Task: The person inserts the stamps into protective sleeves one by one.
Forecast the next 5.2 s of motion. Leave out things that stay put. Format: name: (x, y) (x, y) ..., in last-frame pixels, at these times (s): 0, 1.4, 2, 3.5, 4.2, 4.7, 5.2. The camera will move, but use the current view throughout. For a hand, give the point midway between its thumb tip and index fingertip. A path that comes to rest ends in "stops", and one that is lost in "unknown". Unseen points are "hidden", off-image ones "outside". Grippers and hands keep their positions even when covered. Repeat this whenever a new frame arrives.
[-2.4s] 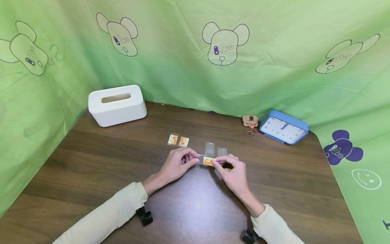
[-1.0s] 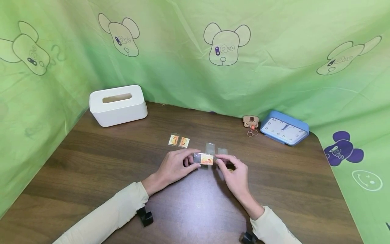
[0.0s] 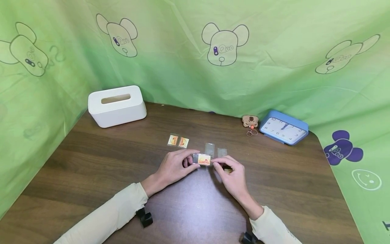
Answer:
orange and yellow stamp: (204, 160) (201, 160) (204, 162) (201, 163) (197, 156) (195, 151) (196, 148)
clear plastic sleeve: (200, 159) (202, 160) (204, 162) (201, 163) (198, 155) (196, 150) (196, 147)
left hand: (201, 161) (203, 162) (204, 165) (201, 164) (195, 156) (194, 152) (195, 149)
right hand: (215, 163) (215, 163) (215, 164) (216, 163) (227, 167) (231, 171) (232, 174)

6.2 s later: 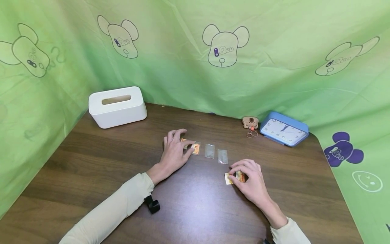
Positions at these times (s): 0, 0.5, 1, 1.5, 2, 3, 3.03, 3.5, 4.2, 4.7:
orange and yellow stamp: (230, 178) (230, 176) (227, 173) (227, 173) (227, 172) (225, 173) (225, 173) (222, 173) (219, 169) (215, 167)
clear plastic sleeve: (210, 151) (210, 151) (210, 151) (210, 152) (208, 152) (200, 157) (200, 157) (198, 158) (200, 160) (201, 165)
left hand: (197, 147) (197, 146) (205, 149) (214, 151) (212, 153) (204, 158) (204, 158) (199, 156) (199, 165) (200, 167)
right hand: (232, 177) (233, 172) (234, 173) (235, 173) (234, 173) (233, 174) (233, 174) (230, 173) (227, 171) (223, 170)

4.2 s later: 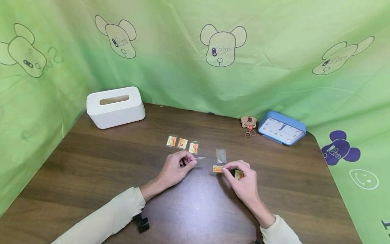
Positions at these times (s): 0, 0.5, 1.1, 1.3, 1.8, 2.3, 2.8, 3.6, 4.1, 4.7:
right hand: (226, 170) (222, 169) stops

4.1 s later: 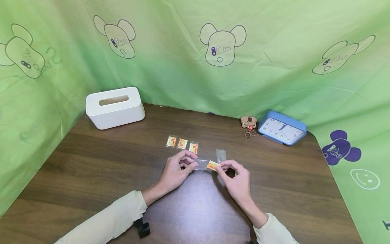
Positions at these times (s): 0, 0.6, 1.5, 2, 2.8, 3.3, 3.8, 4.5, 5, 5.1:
left hand: (200, 163) (199, 162) (200, 163) (201, 163) (201, 163) (202, 165) (205, 167) (206, 171) (204, 167) (204, 166)

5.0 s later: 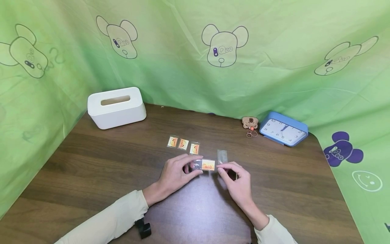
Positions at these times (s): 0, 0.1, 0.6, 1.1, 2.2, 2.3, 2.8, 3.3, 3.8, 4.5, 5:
orange and yellow stamp: (208, 165) (208, 165) (207, 166) (205, 168) (206, 171) (208, 172) (207, 176) (208, 174) (206, 163) (209, 154) (208, 153)
clear plastic sleeve: (200, 165) (201, 165) (201, 166) (202, 167) (206, 171) (207, 172) (207, 176) (208, 174) (206, 163) (209, 155) (208, 153)
left hand: (205, 167) (205, 167) (206, 169) (206, 170) (209, 174) (210, 176) (210, 173) (209, 172) (206, 163) (207, 154) (207, 152)
right hand: (221, 169) (220, 170) (218, 171) (217, 172) (218, 169) (219, 168) (217, 168) (220, 167) (231, 167) (239, 173) (242, 176)

